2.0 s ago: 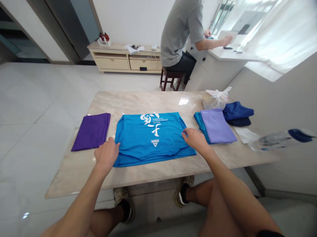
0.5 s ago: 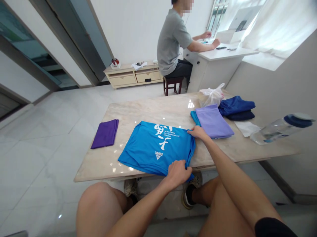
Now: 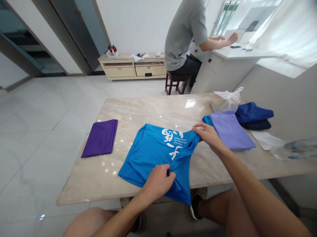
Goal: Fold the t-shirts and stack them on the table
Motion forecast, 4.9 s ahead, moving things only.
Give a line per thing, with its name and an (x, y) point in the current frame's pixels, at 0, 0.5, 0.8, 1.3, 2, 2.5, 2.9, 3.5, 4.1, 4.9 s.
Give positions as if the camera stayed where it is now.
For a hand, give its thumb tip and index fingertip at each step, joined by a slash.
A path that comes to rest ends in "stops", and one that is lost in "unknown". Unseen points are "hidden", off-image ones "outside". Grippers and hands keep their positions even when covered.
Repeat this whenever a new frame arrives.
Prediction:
bright blue t-shirt with white print: (159, 157) (153, 159) (152, 158) (152, 157) (149, 156) (154, 165) (154, 167) (145, 168) (153, 172) (155, 170)
left hand: (170, 174)/(169, 179) (152, 169)/(149, 173) (137, 162)/(136, 167) (126, 161)/(129, 168) (130, 162)/(132, 157) (132, 163)/(132, 160) (143, 159)/(136, 165) (109, 158)/(110, 157) (134, 159)/(130, 157) (132, 174)/(134, 172)
right hand: (190, 129)/(193, 129) (174, 129)/(172, 128) (156, 127)/(158, 127) (151, 125)/(153, 125) (155, 156)/(154, 147) (179, 164)/(178, 159) (165, 159)/(173, 165) (184, 160)/(188, 157) (186, 170)/(187, 167) (172, 168)/(178, 171)

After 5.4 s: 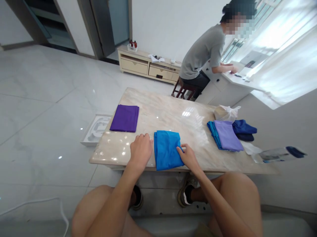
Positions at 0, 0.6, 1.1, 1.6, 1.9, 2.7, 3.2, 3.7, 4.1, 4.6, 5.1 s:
bright blue t-shirt with white print: (167, 149) (137, 105) (125, 119) (128, 123) (121, 122) (122, 118) (127, 117) stops
left hand: (151, 139)/(148, 141) (122, 130)/(124, 131) (121, 129)/(123, 131) (118, 135)/(119, 137) (119, 135)/(118, 137) (126, 133)/(122, 135) (120, 136)/(116, 138) (128, 129)/(123, 133) (164, 147)/(164, 144) (183, 227)/(184, 222) outside/(185, 232)
right hand: (177, 147)/(180, 147) (144, 86)/(146, 89) (134, 125)/(136, 122) (125, 112)/(126, 109) (118, 109)/(118, 109) (129, 107)/(132, 107) (122, 119)/(124, 111) (151, 137)/(149, 129) (202, 194)/(195, 190) (193, 219)/(186, 214) (181, 230)/(180, 231)

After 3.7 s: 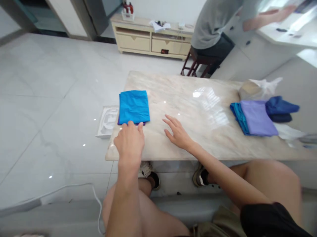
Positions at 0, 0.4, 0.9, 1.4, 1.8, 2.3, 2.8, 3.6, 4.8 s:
left hand: (137, 125)/(132, 129) (182, 142)/(180, 138) (205, 215)/(205, 210) (204, 227)/(205, 217) (210, 227)/(206, 215) (219, 234)/(211, 221) (206, 224)/(202, 217) (207, 226)/(201, 208) (208, 227)/(202, 208)
right hand: (164, 130)/(160, 120) (223, 185)/(215, 179) (214, 207)/(205, 201) (202, 216)/(200, 216) (200, 208)/(194, 207) (204, 217)/(199, 211) (203, 214)/(198, 209) (205, 210)/(197, 207) (204, 212)/(196, 207)

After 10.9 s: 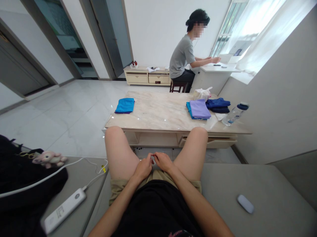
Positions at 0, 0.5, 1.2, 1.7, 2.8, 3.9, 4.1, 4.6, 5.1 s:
lavender t-shirt: (200, 109) (200, 109) (200, 109) (200, 109) (200, 109) (200, 109) (200, 109) (193, 86) (152, 111)
left hand: (151, 160)/(154, 157) (151, 160)/(154, 157) (151, 160)/(154, 157) (151, 161)/(153, 157) (153, 113)/(154, 113) (159, 119)/(160, 121) (160, 119)/(161, 122) (157, 115)/(157, 116) unknown
right hand: (155, 156)/(153, 159) (155, 157)/(153, 159) (155, 157)/(153, 159) (155, 157)/(153, 159) (183, 109)/(181, 109) (197, 110)/(200, 111) (197, 110)/(200, 110) (185, 90)/(188, 92) (154, 109)/(151, 111)

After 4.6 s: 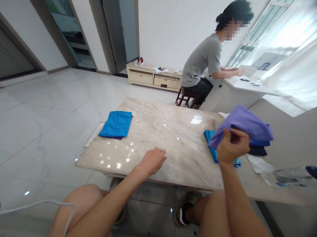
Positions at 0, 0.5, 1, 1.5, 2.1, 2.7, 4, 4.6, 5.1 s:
lavender t-shirt: (243, 126) (158, 155) (170, 141) (169, 155) (170, 147) (168, 153) (165, 154) stops
right hand: (223, 129)/(226, 132) (163, 151)/(158, 152) (182, 136)/(175, 139) (170, 145)/(169, 145) (174, 137)/(175, 138) (171, 144)/(171, 144) (168, 139)/(166, 141) stops

